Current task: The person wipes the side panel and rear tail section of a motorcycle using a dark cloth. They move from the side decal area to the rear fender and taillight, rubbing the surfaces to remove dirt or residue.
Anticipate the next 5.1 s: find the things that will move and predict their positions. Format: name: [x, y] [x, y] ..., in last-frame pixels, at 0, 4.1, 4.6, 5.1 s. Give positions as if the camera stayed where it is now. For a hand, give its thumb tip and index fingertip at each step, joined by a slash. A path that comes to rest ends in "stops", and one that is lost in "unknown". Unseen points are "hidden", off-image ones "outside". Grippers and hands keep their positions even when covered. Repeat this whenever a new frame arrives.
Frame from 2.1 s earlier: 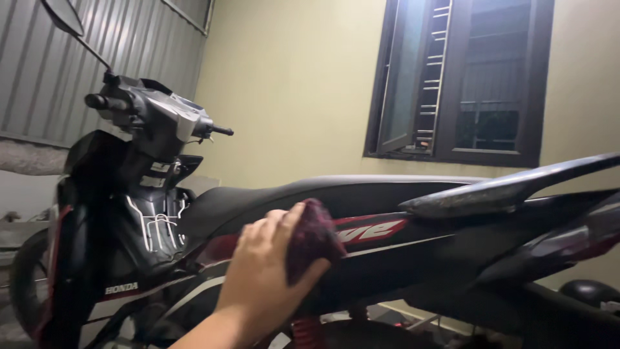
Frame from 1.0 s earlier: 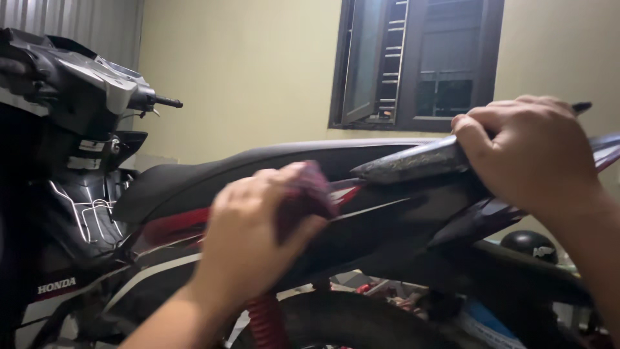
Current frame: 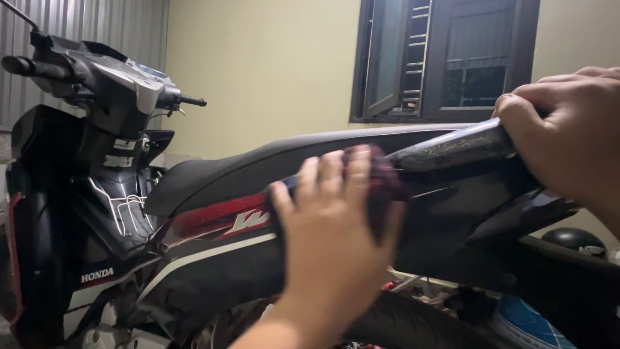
dark maroon cloth: [373, 189] [374, 197] [236, 213] [317, 196]
left hand: [390, 206]/[355, 152] [390, 232]/[358, 161] [261, 234]/[234, 181] [336, 222]/[306, 162]

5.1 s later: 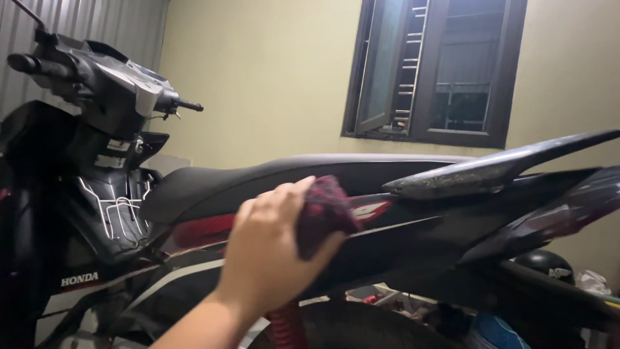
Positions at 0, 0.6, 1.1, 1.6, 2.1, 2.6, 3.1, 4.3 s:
dark maroon cloth: [323, 213] [369, 224] [278, 223] [259, 232] [375, 227] [298, 218] [218, 231] [594, 189]
left hand: [339, 238]/[313, 182] [382, 248]/[348, 194] [299, 242]/[282, 194] [274, 258]/[259, 201] [390, 257]/[365, 193] [310, 236]/[298, 200] [233, 239]/[226, 229] [336, 190]/[330, 204]
right hand: [536, 211]/[544, 194] [478, 155]/[473, 170] [488, 152]/[474, 165] [479, 171]/[475, 163] [467, 208]/[474, 172] [447, 210]/[476, 172] [457, 232]/[475, 182] [564, 193]/[614, 171]

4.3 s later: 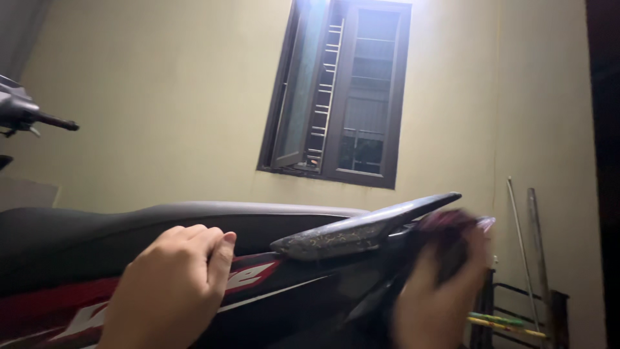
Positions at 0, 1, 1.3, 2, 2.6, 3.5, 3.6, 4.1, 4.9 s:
dark maroon cloth: [446, 239] [447, 255] [478, 220] [489, 225] [494, 226] [443, 266] [483, 255] [431, 264] [490, 224]
left hand: [229, 241]/[224, 256] [222, 251]/[209, 277] [217, 252]/[215, 269] [226, 256]/[212, 276] [227, 254]/[218, 268] [224, 248]/[221, 262] [225, 248]/[219, 265] [223, 250]/[220, 266] [238, 255]/[230, 270]
right hand: [427, 243]/[457, 225] [416, 269]/[464, 255] [464, 224]/[498, 216] [474, 226]/[492, 222] [474, 242]/[503, 227] [427, 269]/[468, 278] [464, 257]/[488, 268] [411, 269]/[451, 261] [464, 233]/[507, 217]

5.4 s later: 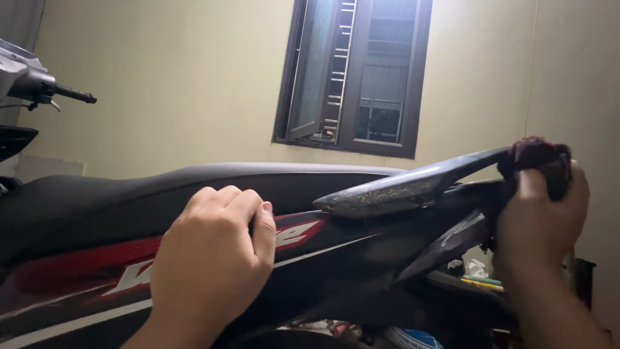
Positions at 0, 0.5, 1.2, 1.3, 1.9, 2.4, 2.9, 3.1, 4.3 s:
dark maroon cloth: [536, 167] [507, 183] [545, 185] [482, 217] [465, 228] [347, 252] [317, 245] [380, 245] [543, 209]
left hand: [264, 210]/[256, 229] [259, 208]/[252, 227] [263, 211]/[254, 232] [262, 210]/[252, 232] [265, 210]/[255, 230] [258, 211]/[252, 228] [252, 216]/[246, 226] [247, 216]/[238, 233] [238, 219]/[235, 232]
right hand: [525, 174]/[559, 164] [480, 201]/[508, 177] [527, 192]/[552, 184] [448, 246]/[451, 231] [466, 273]/[451, 254] [356, 308]/[342, 302] [275, 300]/[253, 289] [398, 294]/[375, 278] [535, 204]/[545, 184]

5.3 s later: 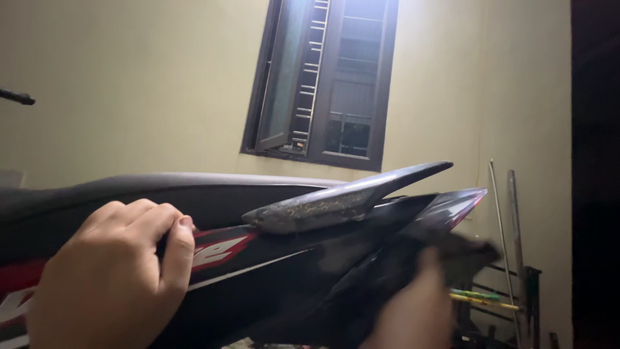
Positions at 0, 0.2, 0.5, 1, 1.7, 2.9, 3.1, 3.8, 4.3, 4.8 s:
dark maroon cloth: [450, 257] [446, 235] [447, 204] [478, 178] [459, 206] [469, 182] [393, 214] [402, 226] [397, 238] [393, 247]
left hand: [179, 226]/[176, 237] [176, 224]/[177, 238] [180, 221]/[176, 236] [181, 227]/[182, 235] [187, 227]/[182, 244] [182, 229]/[179, 246] [188, 236]/[187, 245] [296, 296]/[272, 211] [286, 283]/[262, 209] [286, 279]/[259, 210]
right hand: [411, 277]/[424, 246] [418, 221]/[433, 232] [425, 213]/[469, 203] [467, 188]/[484, 178] [460, 223]/[469, 189] [457, 185]/[480, 186] [350, 269]/[405, 201] [398, 305]/[390, 238] [368, 290]/[381, 240] [372, 252]/[373, 235]

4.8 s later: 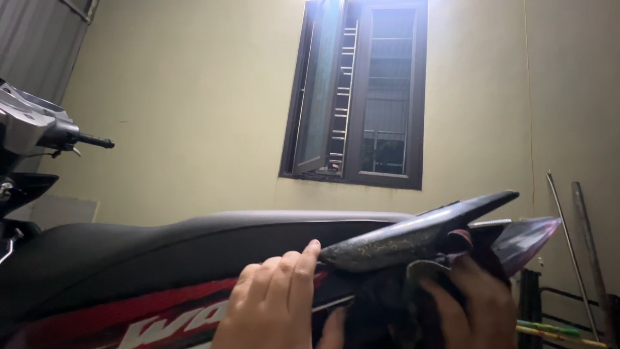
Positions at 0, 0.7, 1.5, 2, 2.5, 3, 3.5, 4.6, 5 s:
dark maroon cloth: [446, 276] [472, 264] [563, 203] [495, 249] [380, 304] [534, 223] [517, 227] [510, 234] [495, 243]
left hand: [340, 308]/[313, 242] [333, 297]/[311, 239] [331, 286]/[312, 237] [327, 286]/[308, 235] [317, 287]/[301, 233] [314, 287]/[297, 234] [315, 285]/[301, 232] [312, 289]/[297, 231] [311, 290]/[295, 232]
right hand: [424, 282]/[424, 264] [439, 280]/[505, 244] [531, 206]/[562, 193] [456, 256]/[512, 246] [349, 312]/[418, 283] [506, 225]/[521, 215] [484, 232]/[505, 227] [474, 245]/[500, 235] [451, 263]/[518, 238]

